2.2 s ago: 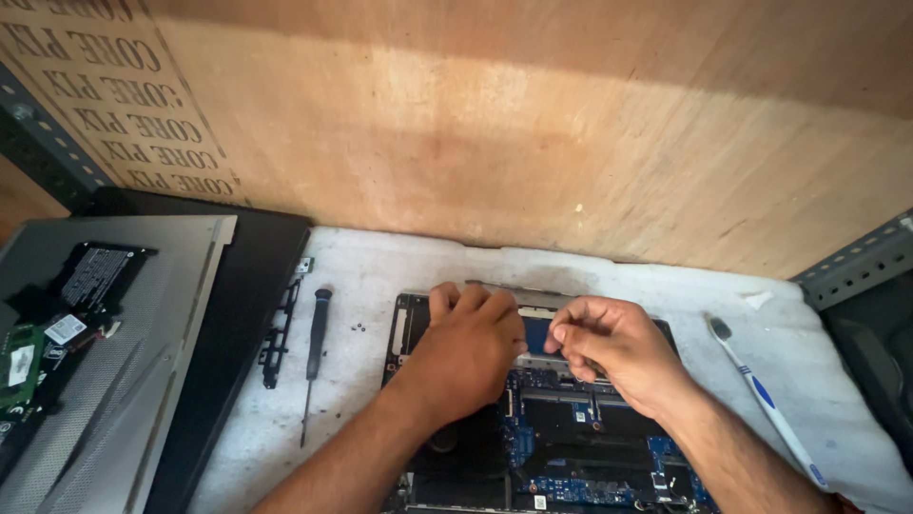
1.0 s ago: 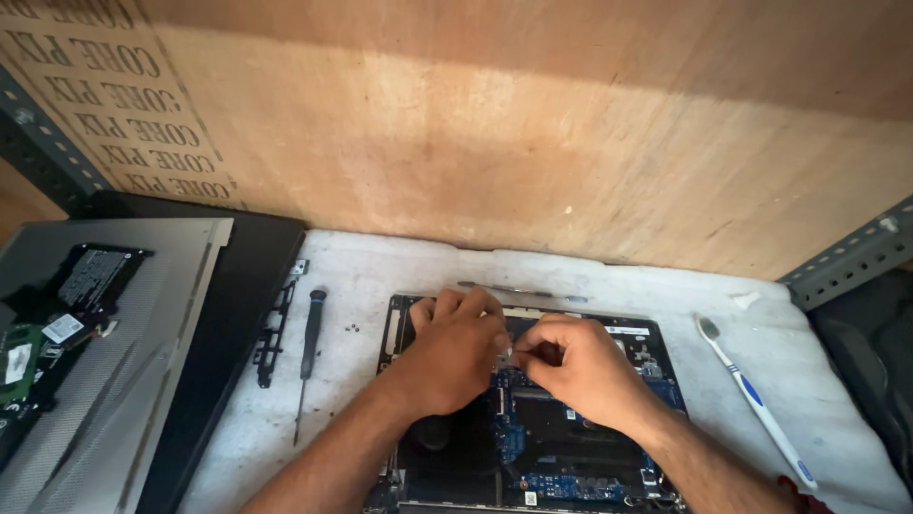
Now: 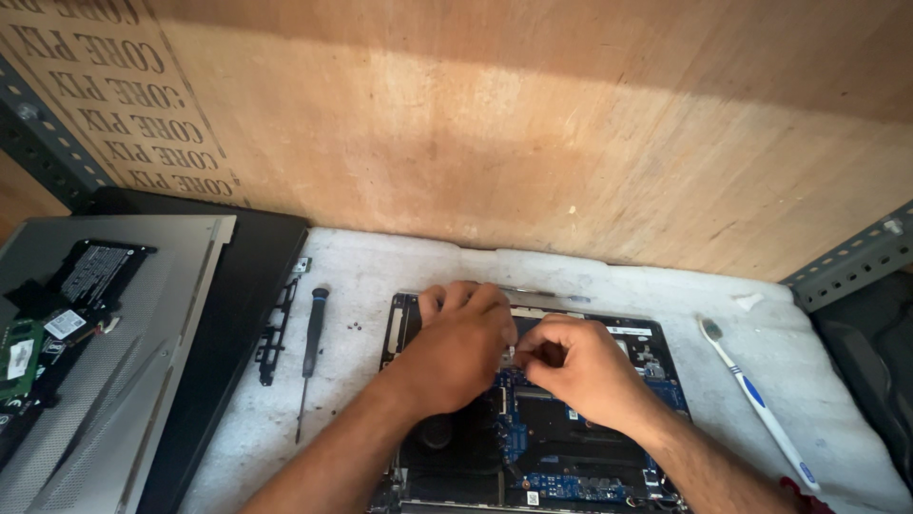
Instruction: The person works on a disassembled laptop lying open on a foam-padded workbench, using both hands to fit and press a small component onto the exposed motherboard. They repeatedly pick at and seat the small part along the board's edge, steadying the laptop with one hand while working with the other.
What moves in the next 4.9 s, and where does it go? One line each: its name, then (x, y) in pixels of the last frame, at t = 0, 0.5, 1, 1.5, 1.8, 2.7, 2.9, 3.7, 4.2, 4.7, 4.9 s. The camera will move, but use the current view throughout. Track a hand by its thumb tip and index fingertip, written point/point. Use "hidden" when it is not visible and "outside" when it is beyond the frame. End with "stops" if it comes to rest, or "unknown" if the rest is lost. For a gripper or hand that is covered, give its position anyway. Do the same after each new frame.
left hand: (494, 352)/(503, 343) (503, 358)/(502, 352) (487, 370)/(503, 352) (483, 363)/(504, 349) (502, 348)/(500, 344) (495, 345)/(502, 337) (501, 349)/(502, 342) (511, 353)/(498, 340) (491, 346)/(498, 341) (500, 362)/(502, 356) (509, 363)/(506, 353)

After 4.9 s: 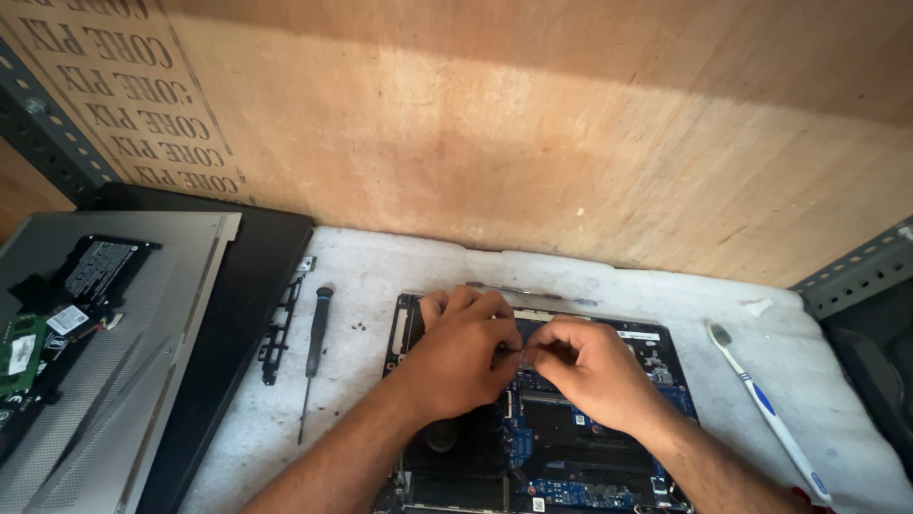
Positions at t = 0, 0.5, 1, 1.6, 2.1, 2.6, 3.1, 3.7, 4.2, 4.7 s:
left hand: (514, 366)/(511, 357) (514, 368)/(511, 360) (515, 364)/(514, 357) (513, 366)/(512, 360) (503, 367)/(514, 361) (498, 369)/(511, 373) (496, 383)/(514, 383) (502, 358)/(512, 356) (511, 364)/(505, 359) (513, 366)/(504, 359)
right hand: (530, 358)/(530, 360) (531, 354)/(535, 356) (542, 344)/(535, 347) (529, 357)/(530, 359) (547, 338)/(532, 335) (543, 356)/(530, 356) (537, 358)/(526, 356) (531, 366)/(523, 363) (519, 369)/(522, 365) (525, 372)/(525, 364)

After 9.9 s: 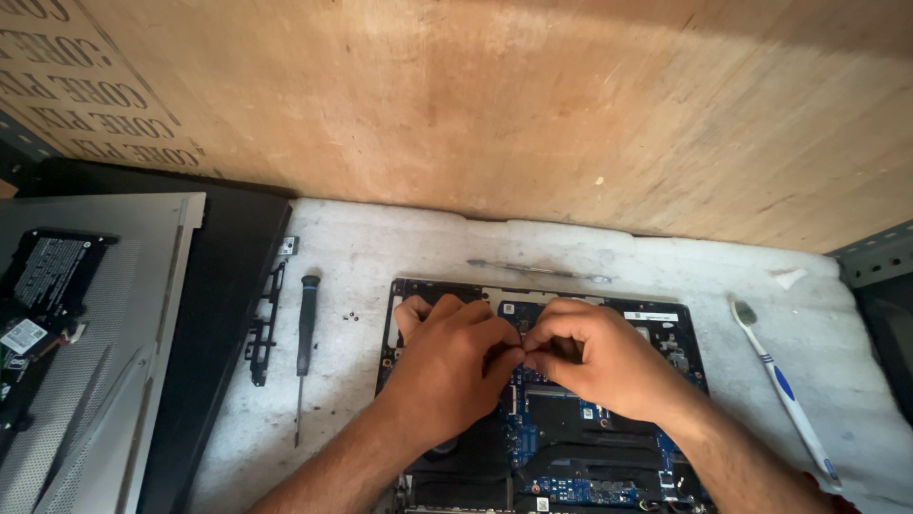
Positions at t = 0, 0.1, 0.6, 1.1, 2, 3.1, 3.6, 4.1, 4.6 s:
right hand: (527, 367)/(530, 360) (528, 367)/(530, 360) (527, 366)/(534, 359) (524, 362)/(531, 354) (535, 368)/(527, 360) (573, 332)/(553, 325) (550, 348)/(545, 332) (538, 355)/(539, 342) (538, 357)/(537, 342)

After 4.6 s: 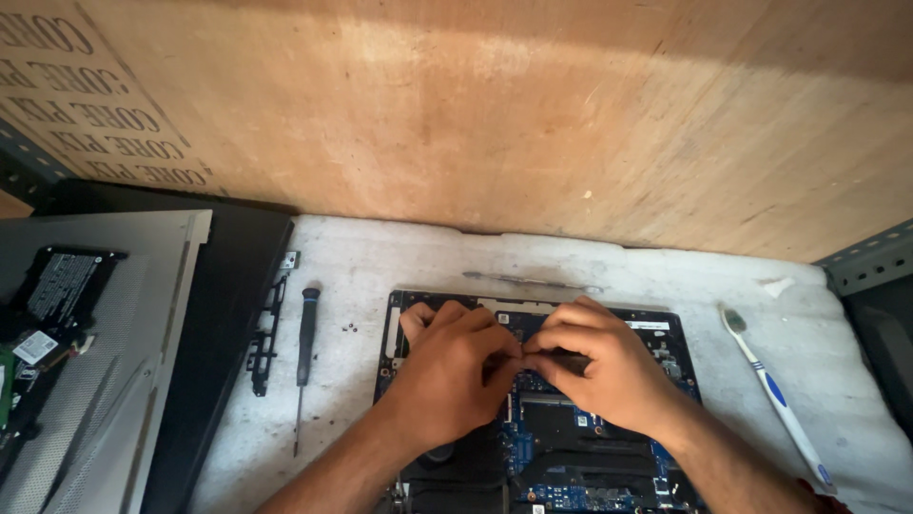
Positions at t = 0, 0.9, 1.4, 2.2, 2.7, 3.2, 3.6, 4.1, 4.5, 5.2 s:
right hand: (533, 367)/(532, 352) (541, 383)/(532, 373) (541, 385)/(538, 377) (540, 379)/(536, 376) (547, 384)/(541, 382) (564, 369)/(555, 366) (566, 367)/(554, 365) (538, 371)/(538, 362) (530, 374)/(531, 364) (525, 372)/(528, 361)

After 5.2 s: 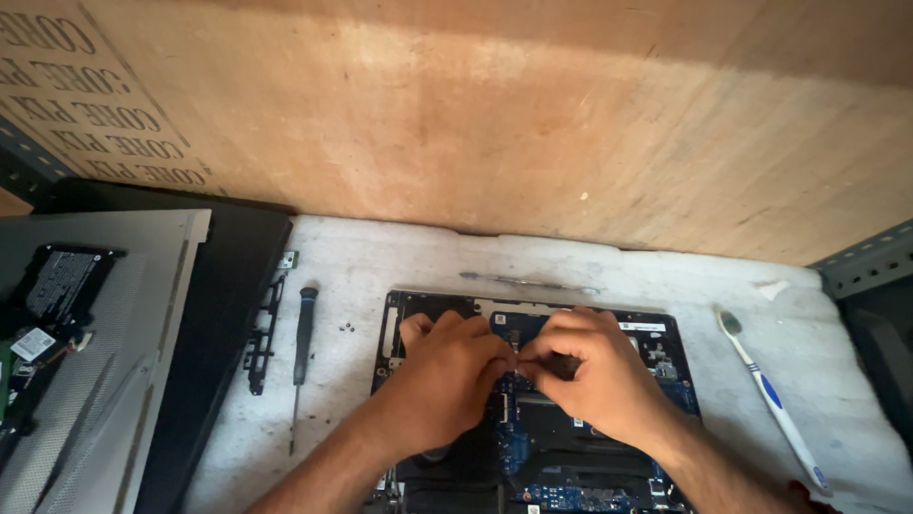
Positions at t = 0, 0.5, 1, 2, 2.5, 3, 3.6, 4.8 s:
left hand: (499, 369)/(504, 374) (498, 373)/(506, 374) (503, 372)/(503, 372) (512, 372)/(508, 363) (511, 374)/(509, 369) (512, 373)/(508, 366) (497, 390)/(514, 384) (489, 392)/(511, 380)

